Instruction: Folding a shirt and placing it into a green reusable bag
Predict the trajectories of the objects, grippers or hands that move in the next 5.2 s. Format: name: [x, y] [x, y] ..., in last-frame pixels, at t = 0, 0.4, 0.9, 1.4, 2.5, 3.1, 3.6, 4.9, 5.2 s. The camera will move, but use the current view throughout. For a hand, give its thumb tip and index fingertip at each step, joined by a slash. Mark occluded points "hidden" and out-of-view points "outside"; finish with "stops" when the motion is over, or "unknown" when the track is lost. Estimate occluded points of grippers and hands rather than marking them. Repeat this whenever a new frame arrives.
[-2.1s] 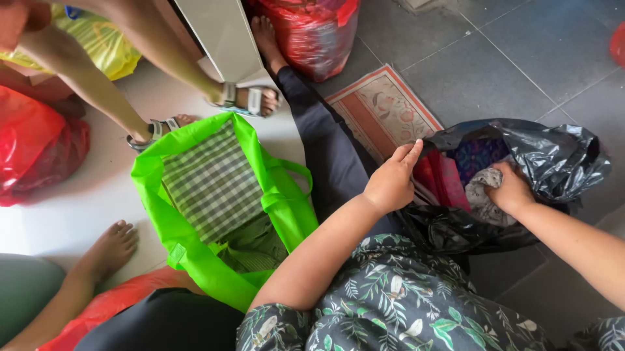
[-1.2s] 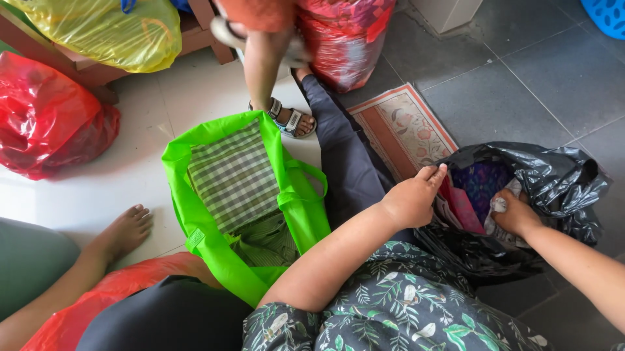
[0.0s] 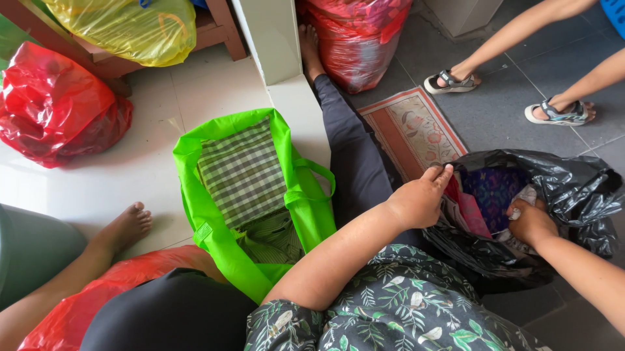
white floral button-up shirt: [520, 214] [527, 218] [530, 224] [536, 228] [537, 159] [402, 114] [370, 111] [343, 158] [327, 158]
left hand: [432, 204]/[448, 165] [431, 205]/[448, 163] [440, 216]/[446, 164] [439, 222]/[444, 165] [432, 154]/[423, 124] [345, 113]/[376, 100] [313, 118]/[339, 101] [292, 155]/[313, 140] [281, 159]/[300, 144]
right hand: [514, 225]/[510, 217] [519, 222]/[513, 217] [529, 221]/[514, 214] [538, 216]/[523, 210] [607, 153]/[599, 139] [432, 132]/[430, 106] [437, 100]/[441, 76] [367, 145]/[366, 135] [370, 125]/[356, 117]

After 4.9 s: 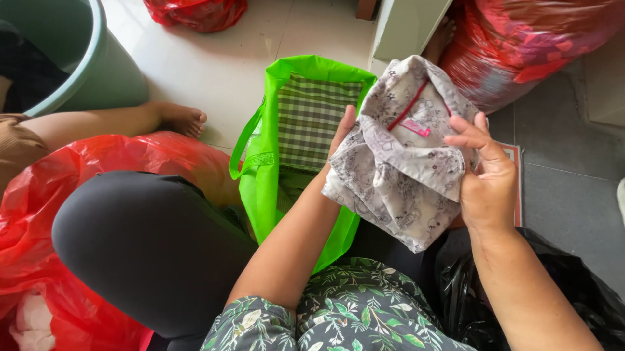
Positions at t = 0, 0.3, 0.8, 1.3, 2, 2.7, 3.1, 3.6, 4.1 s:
white floral button-up shirt: [405, 154] [391, 145] [373, 141] [368, 116] [411, 137] [425, 169] [431, 161] [428, 160] [387, 155]
left hand: [360, 122]/[385, 121] [346, 119]/[370, 118] [345, 123]/[368, 122] [332, 108]/[353, 110] [400, 138]/[398, 127] [434, 175]/[437, 144] [368, 130]/[383, 133] [346, 111]/[363, 113] [343, 98]/[366, 99]
right hand: [440, 157]/[448, 147] [457, 141]/[452, 125] [390, 131]/[396, 117] [428, 132]/[445, 116] [444, 133]/[433, 123] [439, 164]/[445, 161] [485, 191]/[489, 177] [512, 208]/[507, 196] [485, 194]/[496, 171]

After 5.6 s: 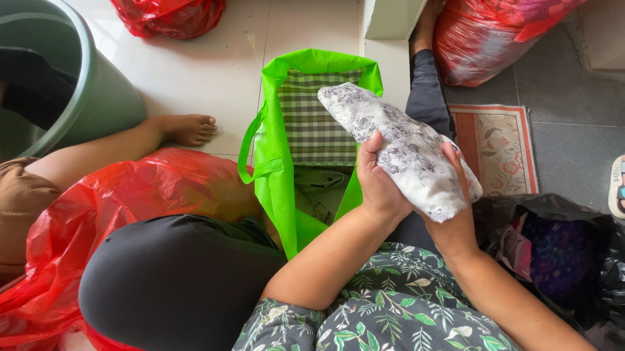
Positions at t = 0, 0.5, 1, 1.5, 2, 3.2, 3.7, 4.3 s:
white floral button-up shirt: [402, 151] [441, 134] [486, 136] [482, 129] [474, 130] [406, 104] [418, 102] [400, 105]
left hand: [374, 135]/[406, 118] [373, 122]/[398, 86] [401, 142]/[391, 105] [386, 161]/[400, 165] [375, 157]/[387, 158] [362, 124]/[388, 111] [381, 126]/[406, 127] [366, 115]/[391, 112]
right hand: [418, 202]/[448, 148] [478, 163]/[467, 116] [587, 140]/[542, 130] [578, 106]/[547, 62] [583, 114]/[542, 67] [473, 161]/[479, 153] [415, 160]/[449, 151] [418, 168]/[446, 148]

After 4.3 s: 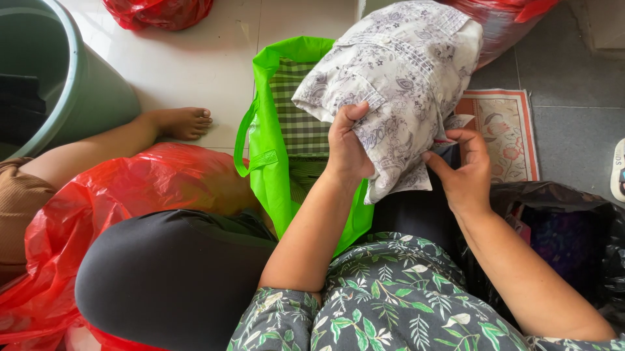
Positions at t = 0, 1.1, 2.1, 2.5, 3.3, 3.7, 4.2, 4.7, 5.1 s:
white floral button-up shirt: [395, 93] [394, 90] [393, 90] [394, 91] [409, 94] [409, 91] [421, 100] [432, 109] [423, 108]
left hand: [360, 105]/[386, 101] [338, 100]/[365, 88] [349, 102]/[374, 92] [350, 102]/[374, 95] [368, 112]/[398, 104] [358, 109]/[385, 98] [357, 113]/[385, 99] [350, 113]/[381, 98] [343, 109]/[374, 92]
right hand: [416, 157]/[443, 136] [418, 164]/[439, 135] [450, 147]/[468, 147] [434, 153]/[452, 147] [434, 149]/[447, 150] [433, 155]/[453, 150] [444, 151]/[468, 139] [460, 159]/[439, 150] [471, 162]/[446, 146]

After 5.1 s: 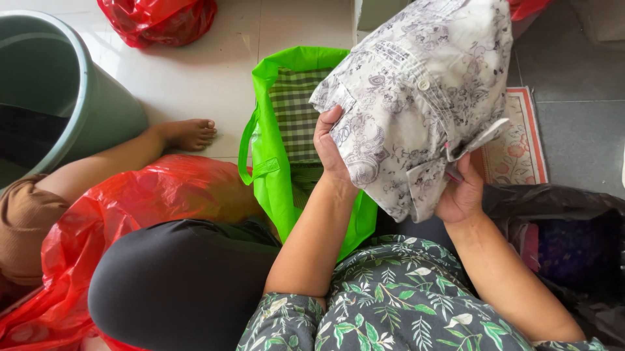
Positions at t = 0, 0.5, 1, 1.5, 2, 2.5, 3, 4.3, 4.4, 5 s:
white floral button-up shirt: [415, 105] [405, 110] [417, 127] [425, 130] [225, 109] [340, 131] [379, 136] [379, 139] [377, 132] [374, 135]
left hand: [334, 111]/[365, 93] [270, 126]/[332, 68] [275, 119]/[322, 80] [284, 137]/[304, 123] [304, 101]/[314, 101] [399, 139]/[379, 116] [325, 107]/[304, 85] [325, 139]/[331, 134] [318, 136]/[319, 130] [319, 137]/[313, 133]
right hand: [468, 158]/[442, 142] [476, 161]/[458, 143] [507, 156]/[507, 125] [524, 138]/[516, 124] [465, 110]/[469, 85] [451, 146]/[437, 138] [442, 147]/[438, 137] [337, 131]/[339, 129] [346, 125]/[347, 123] [349, 122]/[345, 131]

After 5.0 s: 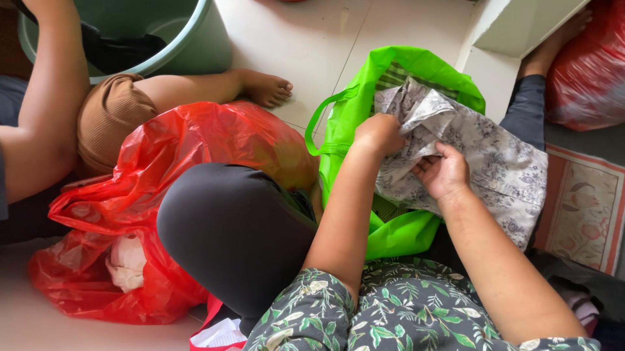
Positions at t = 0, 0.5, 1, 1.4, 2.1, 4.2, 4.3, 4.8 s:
white floral button-up shirt: [461, 161] [466, 162] [466, 162] [459, 156] [463, 153] [541, 180] [533, 171] [462, 151]
left hand: [403, 142]/[395, 135] [414, 141]/[401, 135] [419, 147]/[435, 141] [437, 158]/[428, 139] [469, 176]/[491, 161] [424, 124]/[416, 117] [430, 123]/[422, 120] [450, 134]/[441, 125]
right hand: [440, 139]/[429, 145] [433, 139]/[432, 144] [438, 155]/[448, 147] [461, 161]/[466, 151] [494, 174]/[507, 155] outside outside [454, 154]/[470, 135]

